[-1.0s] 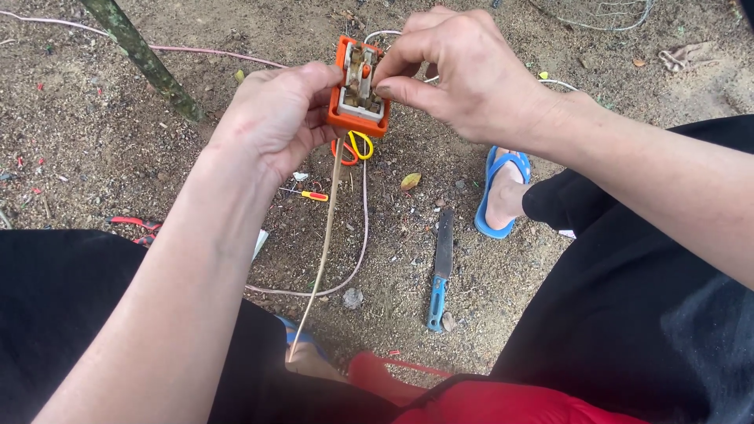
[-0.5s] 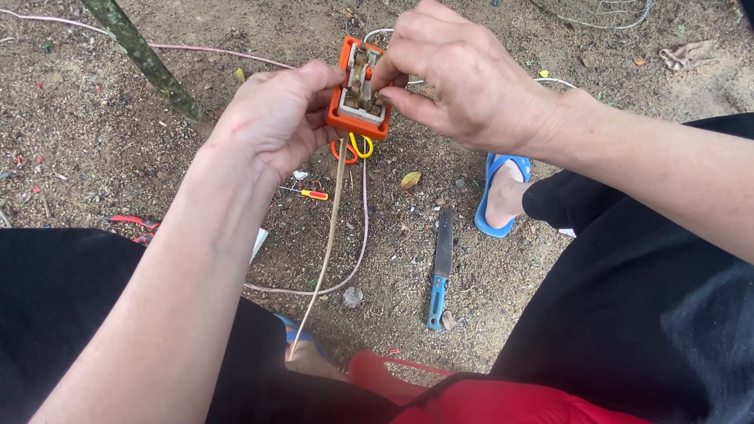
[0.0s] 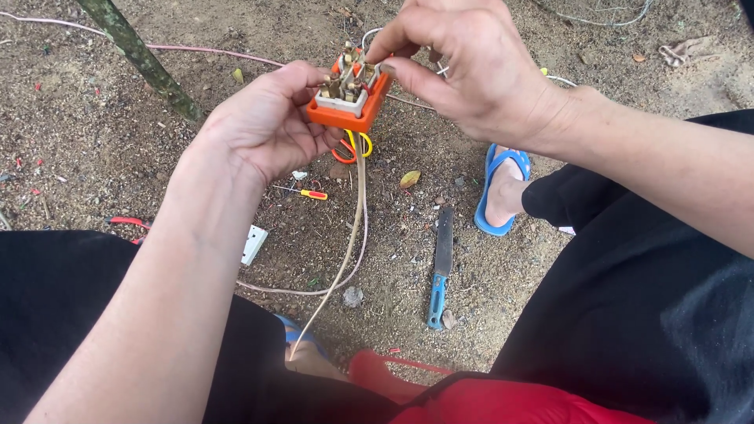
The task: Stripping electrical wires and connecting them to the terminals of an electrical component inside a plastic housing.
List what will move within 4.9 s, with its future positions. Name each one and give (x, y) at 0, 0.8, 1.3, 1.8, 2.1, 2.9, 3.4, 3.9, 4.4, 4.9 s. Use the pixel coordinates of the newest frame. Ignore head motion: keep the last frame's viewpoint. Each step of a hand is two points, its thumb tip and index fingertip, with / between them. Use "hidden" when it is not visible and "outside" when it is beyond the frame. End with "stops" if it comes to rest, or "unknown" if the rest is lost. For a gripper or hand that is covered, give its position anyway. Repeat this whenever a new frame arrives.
orange plastic socket housing with brass terminals: (349, 90) (352, 93) (349, 99) (348, 111) (353, 135) (366, 115) (361, 89) (362, 93) (364, 101) (366, 105)
left hand: (328, 77)/(324, 75) (338, 75)/(336, 76) (344, 81)/(335, 80) (342, 90)/(342, 91) (346, 113)/(341, 109) (354, 101)/(354, 106) (347, 90)/(347, 81) (353, 91)/(350, 86) (350, 98)/(341, 96) (346, 98)/(348, 96)
right hand: (391, 60)/(377, 57) (369, 96)/(377, 87) (368, 98)/(365, 90) (360, 111)/(367, 104) (359, 128)/(369, 123) (397, 105)/(402, 91) (388, 100)/(394, 98) (393, 99)/(396, 96) (383, 107)/(389, 102) (396, 90)/(394, 90)

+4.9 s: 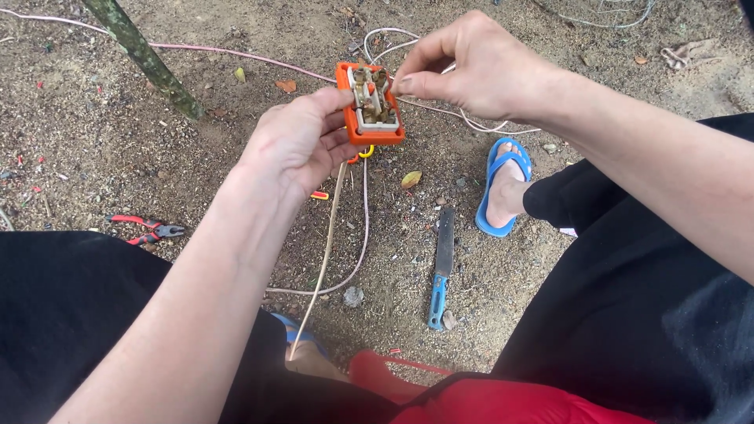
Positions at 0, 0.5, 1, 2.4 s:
orange plastic socket housing with brass terminals: (370, 102) (369, 101) (365, 124) (372, 147)
left hand: (350, 96)/(352, 94) (347, 92)/(343, 88) (348, 107)/(347, 108) (354, 137)/(358, 140)
right hand: (400, 88)/(398, 88) (389, 102)/(385, 95) (380, 122)/(381, 115) (402, 156)/(385, 171)

